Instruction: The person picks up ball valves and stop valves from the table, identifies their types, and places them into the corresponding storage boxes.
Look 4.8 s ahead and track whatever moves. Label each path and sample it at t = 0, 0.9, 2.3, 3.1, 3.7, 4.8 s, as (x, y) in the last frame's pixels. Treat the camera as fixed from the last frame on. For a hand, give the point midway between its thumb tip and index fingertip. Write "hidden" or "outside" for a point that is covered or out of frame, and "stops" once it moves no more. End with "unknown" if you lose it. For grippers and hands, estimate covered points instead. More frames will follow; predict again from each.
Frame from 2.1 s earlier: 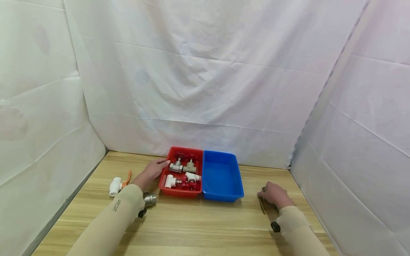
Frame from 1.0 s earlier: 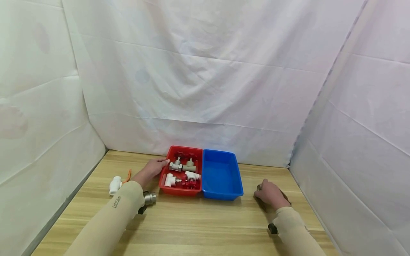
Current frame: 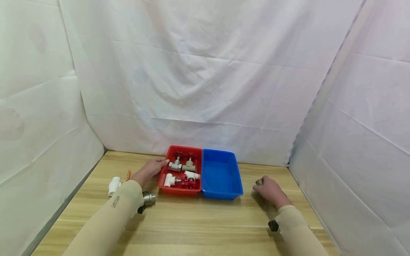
brass ball valve with lever handle: (259, 183) (259, 177) (258, 173) (255, 170) (246, 166) (232, 159)
right hand: (259, 187) (258, 179) (256, 176) (253, 172) (244, 168) (229, 163)

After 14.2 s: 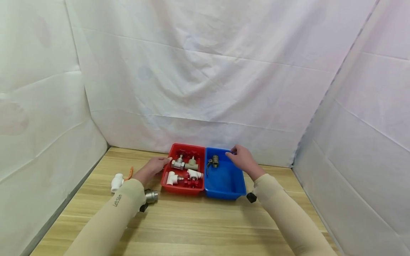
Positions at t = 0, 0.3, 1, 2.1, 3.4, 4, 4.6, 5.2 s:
silver ball valve with long brown lever: hidden hidden (284, 203) (286, 204) (285, 203) (285, 203) (284, 200) (279, 189)
right hand: (229, 154) (236, 155) (263, 172) (284, 206) (283, 209) (282, 209) (282, 208) (276, 197)

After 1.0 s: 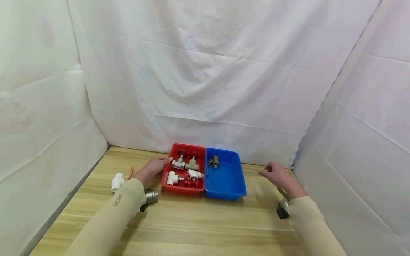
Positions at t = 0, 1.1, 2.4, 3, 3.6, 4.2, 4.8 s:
silver ball valve with long brown lever: (284, 203) (286, 204) (285, 204) (285, 204) (284, 201) (279, 190) (275, 184)
right hand: (263, 173) (284, 206) (283, 210) (282, 210) (282, 209) (276, 198) (273, 189)

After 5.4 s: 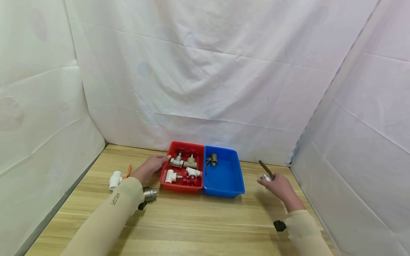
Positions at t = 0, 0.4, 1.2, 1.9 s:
silver ball valve with long brown lever: (268, 177) (265, 174) (260, 170) (250, 168)
right hand: (265, 182) (262, 179) (257, 176) (248, 172)

